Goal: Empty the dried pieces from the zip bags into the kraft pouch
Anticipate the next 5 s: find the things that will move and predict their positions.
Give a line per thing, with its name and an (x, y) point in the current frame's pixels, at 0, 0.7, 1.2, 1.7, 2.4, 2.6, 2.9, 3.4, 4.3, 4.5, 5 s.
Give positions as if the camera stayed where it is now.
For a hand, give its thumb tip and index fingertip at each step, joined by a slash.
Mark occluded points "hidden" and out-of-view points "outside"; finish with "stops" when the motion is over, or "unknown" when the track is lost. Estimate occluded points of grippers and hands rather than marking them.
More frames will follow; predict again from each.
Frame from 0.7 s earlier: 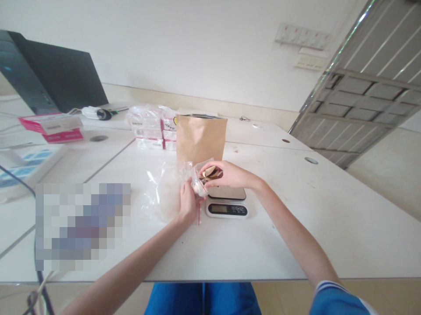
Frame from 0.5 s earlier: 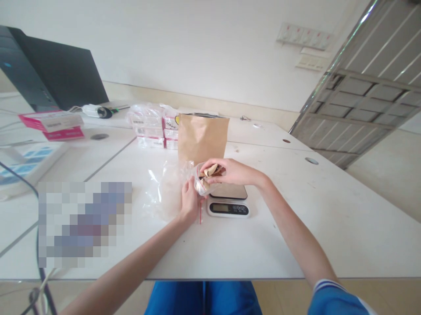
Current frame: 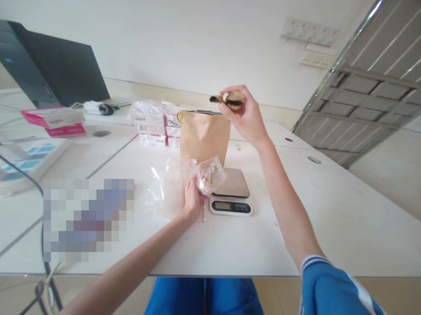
clear zip bag with red seal: (210, 178) (210, 178) (210, 178) (211, 182) (209, 178) (210, 178) (211, 179) (212, 180) (228, 184) (230, 184) (198, 190)
handful of brown and tan dried pieces: (228, 100) (205, 113) hidden hidden hidden hidden hidden hidden hidden hidden hidden
small bunch of pale dried pieces: (206, 185) (208, 185) (208, 186) (208, 189) (210, 183) (208, 157) (215, 104) hidden hidden hidden hidden
right hand: (220, 105)/(218, 94) (199, 114)/(200, 112) (205, 114)/(202, 115) (212, 178)/(208, 185) (211, 193)/(209, 192) (212, 152)/(206, 152) (212, 99)/(207, 95) (214, 107)/(213, 112) (233, 163)/(234, 157) (245, 158)/(246, 153) (245, 195)/(236, 197)

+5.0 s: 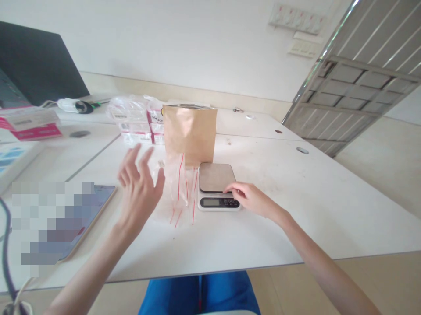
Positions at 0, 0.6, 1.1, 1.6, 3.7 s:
left hand: (164, 171)/(156, 151) (182, 196)/(185, 182) stops
right hand: (233, 190)/(224, 193) (233, 204)/(228, 209) (265, 172)/(264, 166) stops

